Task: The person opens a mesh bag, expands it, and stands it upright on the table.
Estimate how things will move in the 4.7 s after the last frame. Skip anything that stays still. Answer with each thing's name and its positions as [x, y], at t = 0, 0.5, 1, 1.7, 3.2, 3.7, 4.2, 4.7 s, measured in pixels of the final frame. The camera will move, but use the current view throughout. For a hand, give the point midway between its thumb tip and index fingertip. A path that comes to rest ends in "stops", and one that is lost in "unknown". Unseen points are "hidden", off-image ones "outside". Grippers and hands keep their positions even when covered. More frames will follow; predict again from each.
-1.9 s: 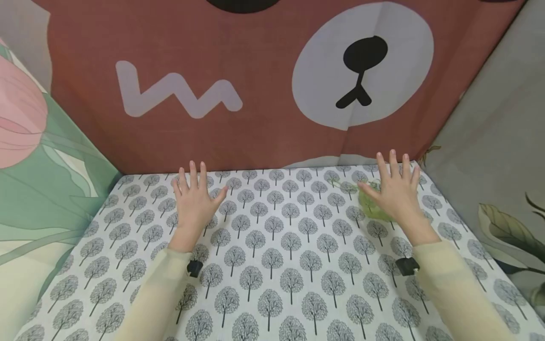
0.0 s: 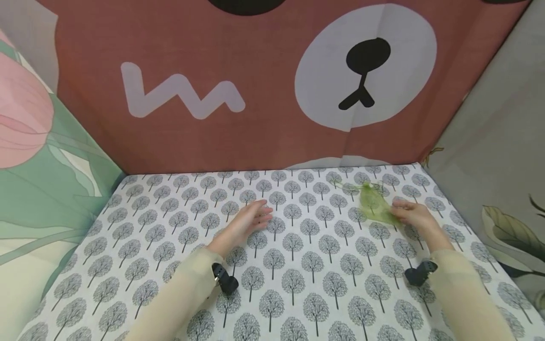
green mesh drawstring bag: [376, 206] [370, 201] [351, 204] [324, 207] [313, 223] [307, 226] [310, 227] [303, 228]
left hand: [267, 202] [278, 199] [297, 198] [304, 201] [302, 203] stops

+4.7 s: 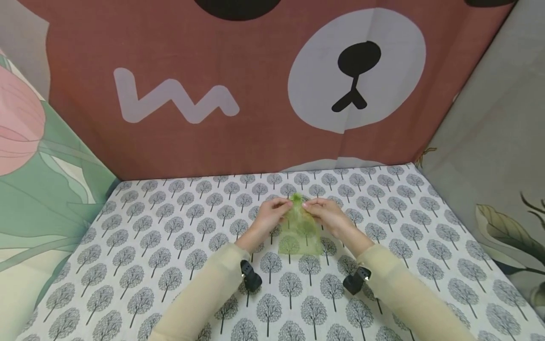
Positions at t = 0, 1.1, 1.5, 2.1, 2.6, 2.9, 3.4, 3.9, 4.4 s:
left hand: [295, 203] [291, 204] [292, 203] [285, 201] [289, 201] [288, 201] [286, 199] stops

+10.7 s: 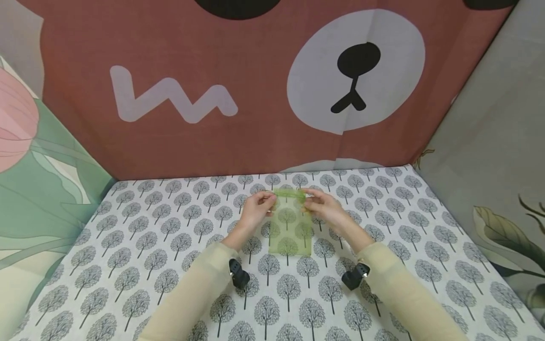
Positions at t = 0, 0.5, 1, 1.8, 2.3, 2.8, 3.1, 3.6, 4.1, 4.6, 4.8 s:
green mesh drawstring bag: [290, 223] [286, 227] [282, 231] [295, 221] [296, 221] stops
right hand: [305, 197] [306, 205] [305, 214] [311, 195] [312, 196] [312, 197] [314, 198] [312, 194] [312, 195] [316, 192] [315, 191]

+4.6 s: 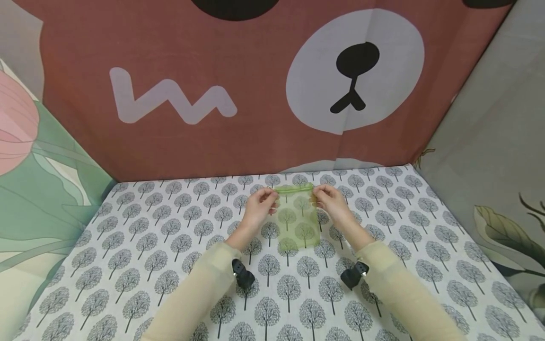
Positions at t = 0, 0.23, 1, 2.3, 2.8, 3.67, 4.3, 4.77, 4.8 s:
green mesh drawstring bag: [297, 218] [297, 217] [295, 209] [291, 188] [289, 197] [291, 197] stops
left hand: [279, 194] [279, 193] [282, 205] [281, 198] [282, 200] [287, 194] [285, 200] stops
right hand: [316, 192] [315, 191] [312, 195] [309, 199] [310, 194] [308, 198] stops

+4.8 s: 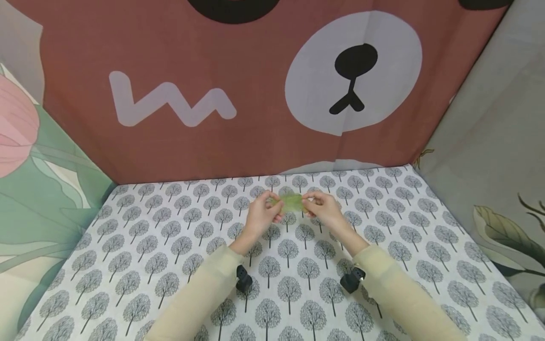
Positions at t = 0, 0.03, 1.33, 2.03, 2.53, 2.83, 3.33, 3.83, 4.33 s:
green mesh drawstring bag: [291, 202] [291, 202] [291, 200] [289, 194] [291, 196] [293, 200] [289, 190] stops

